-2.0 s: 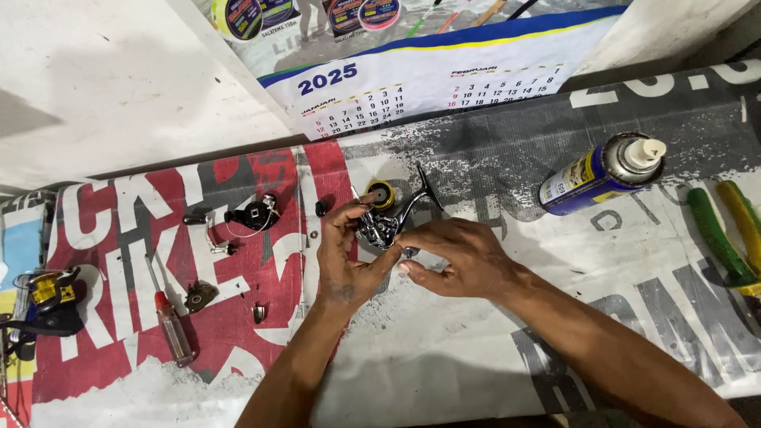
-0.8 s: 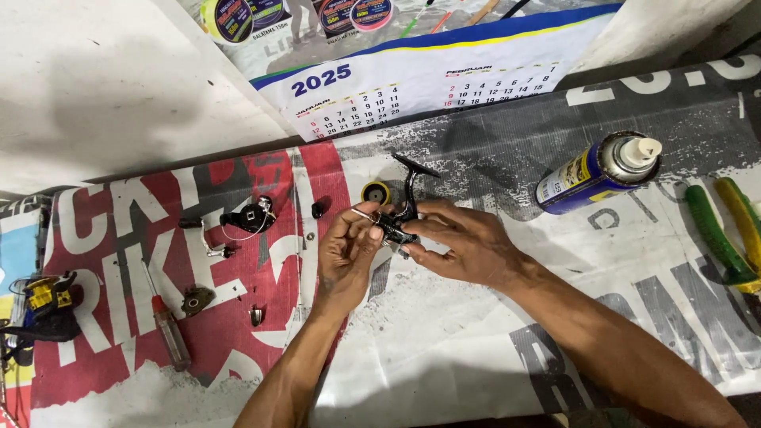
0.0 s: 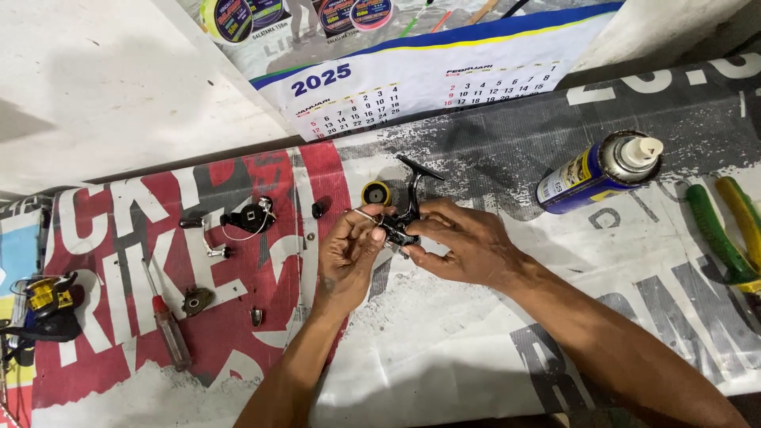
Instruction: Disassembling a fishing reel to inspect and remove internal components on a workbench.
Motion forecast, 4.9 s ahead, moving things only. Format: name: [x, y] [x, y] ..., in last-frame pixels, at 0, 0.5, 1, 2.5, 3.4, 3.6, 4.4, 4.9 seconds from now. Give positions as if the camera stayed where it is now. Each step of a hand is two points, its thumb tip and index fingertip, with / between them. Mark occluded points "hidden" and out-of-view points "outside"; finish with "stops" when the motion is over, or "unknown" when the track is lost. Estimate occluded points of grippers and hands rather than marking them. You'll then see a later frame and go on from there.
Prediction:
black fishing reel body: [400, 224] [397, 223] [397, 222] [390, 226] [387, 232] [388, 235] [398, 244] [400, 246]
left hand: [382, 229]/[382, 204] [374, 232]/[375, 210] [373, 232]/[373, 209] [394, 244]/[389, 213] [391, 239]/[388, 220] [394, 243]/[389, 225] [386, 245]/[403, 244] [387, 246]/[404, 245]
right hand: [413, 248]/[408, 236] [414, 242]/[406, 228] [415, 245]/[406, 231] [418, 237]/[406, 215] [408, 248]/[417, 236] [411, 243]/[426, 240] [427, 231]/[416, 217] [425, 237]/[422, 212]

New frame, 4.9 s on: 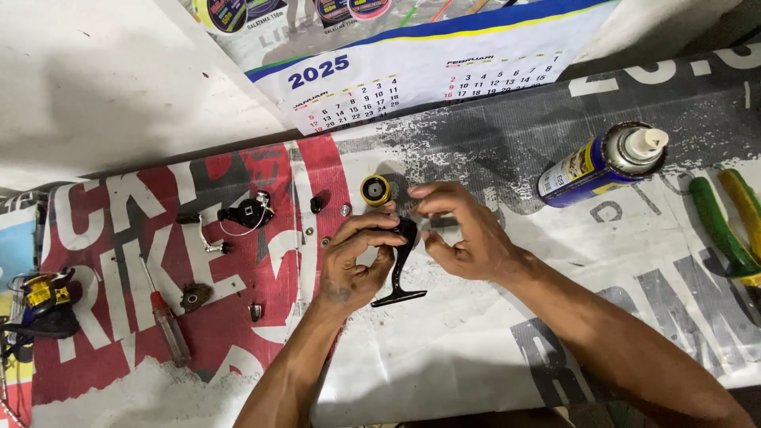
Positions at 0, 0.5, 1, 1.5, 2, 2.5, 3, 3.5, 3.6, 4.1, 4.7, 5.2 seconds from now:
black fishing reel body: [401, 241] [353, 210] [366, 209] [375, 211] [377, 213] [378, 212] [378, 213] [383, 215] [383, 216] [384, 215] [357, 201] [344, 199]
left hand: [387, 241]/[404, 240] [360, 218]/[348, 193] [364, 226]/[361, 193] [379, 231]/[374, 197] [381, 233]/[379, 204] [380, 230]/[378, 201] [380, 231]/[377, 202] [387, 232]/[386, 203] [387, 231]/[388, 204] [383, 233]/[382, 207] [356, 215]/[356, 185] [339, 219]/[331, 187]
right hand: [425, 231]/[422, 206] [433, 213]/[424, 202] [427, 217]/[414, 205] [418, 233]/[398, 211] [414, 237]/[395, 221] [414, 234]/[403, 215] [410, 231]/[397, 221] [409, 233]/[399, 223] [409, 233]/[400, 223] [410, 230]/[407, 222] [410, 236]/[402, 226] [401, 262]/[393, 241]

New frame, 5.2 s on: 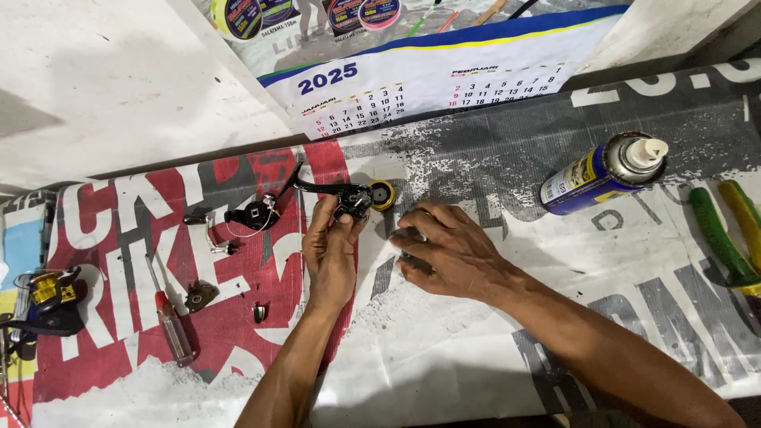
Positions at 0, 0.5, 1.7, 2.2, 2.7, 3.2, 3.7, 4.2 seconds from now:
black fishing reel body: [350, 202] [357, 204] [379, 207] [380, 209] [384, 215] [388, 217] [395, 219] [397, 218]
left hand: [344, 222]/[337, 190] [354, 222]/[344, 188] [375, 224]/[357, 201] [369, 225]/[356, 191] [368, 228]/[359, 190] [376, 229]/[365, 187] [389, 236]/[374, 191] [385, 237]/[373, 189]
right hand: [404, 266]/[397, 245] [401, 252]/[396, 246] [438, 204]/[432, 208] [437, 205]/[436, 204] [435, 205]/[442, 202] [413, 243]/[410, 219] [412, 242]/[405, 231] [412, 242]/[418, 227]

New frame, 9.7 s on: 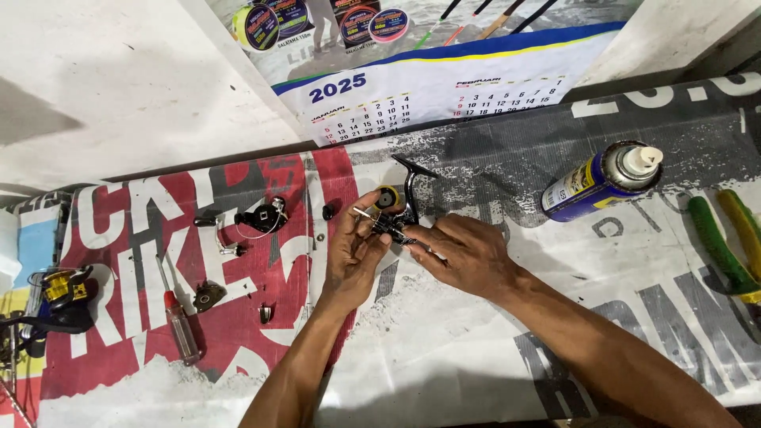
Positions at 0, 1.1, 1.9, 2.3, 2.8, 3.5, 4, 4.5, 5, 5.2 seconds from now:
left hand: [378, 241]/[369, 204] [375, 228]/[381, 220] [374, 230]/[380, 223] [375, 233]/[380, 226] [370, 228]/[376, 223] [370, 228]/[376, 223] [369, 227]/[375, 224] [369, 228]/[375, 224] [367, 222]/[377, 216] [389, 233]/[392, 211]
right hand: [412, 245]/[403, 232] [416, 246]/[418, 225] [416, 251]/[420, 236] [417, 251]/[421, 230] [415, 253]/[419, 235] [417, 249]/[426, 239] [418, 250]/[425, 238] [419, 248]/[428, 238] [407, 253]/[410, 245] [409, 251]/[408, 238]

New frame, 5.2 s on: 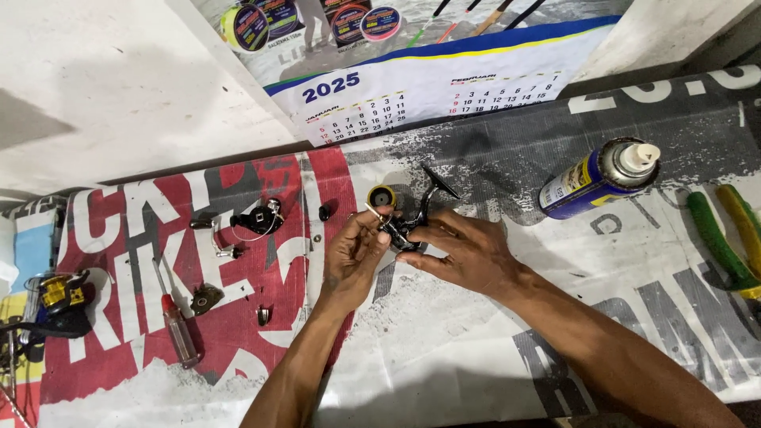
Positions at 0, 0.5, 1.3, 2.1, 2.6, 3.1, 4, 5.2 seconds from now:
black fishing reel body: [403, 228] [400, 243] [397, 242] [387, 253] stops
left hand: [385, 233]/[388, 210] [388, 237]/[395, 211] [384, 235]/[394, 208] [376, 223]/[383, 223] [376, 224]/[381, 220] [372, 221]/[381, 222] [372, 220]/[382, 222] [372, 223]/[385, 228]
right hand: [405, 251]/[404, 238] [397, 270]/[406, 258] [402, 261]/[400, 253] [395, 274]/[393, 266] [397, 278]/[392, 268] [395, 279]/[392, 269] [395, 282]/[395, 265] [398, 274]/[394, 259]

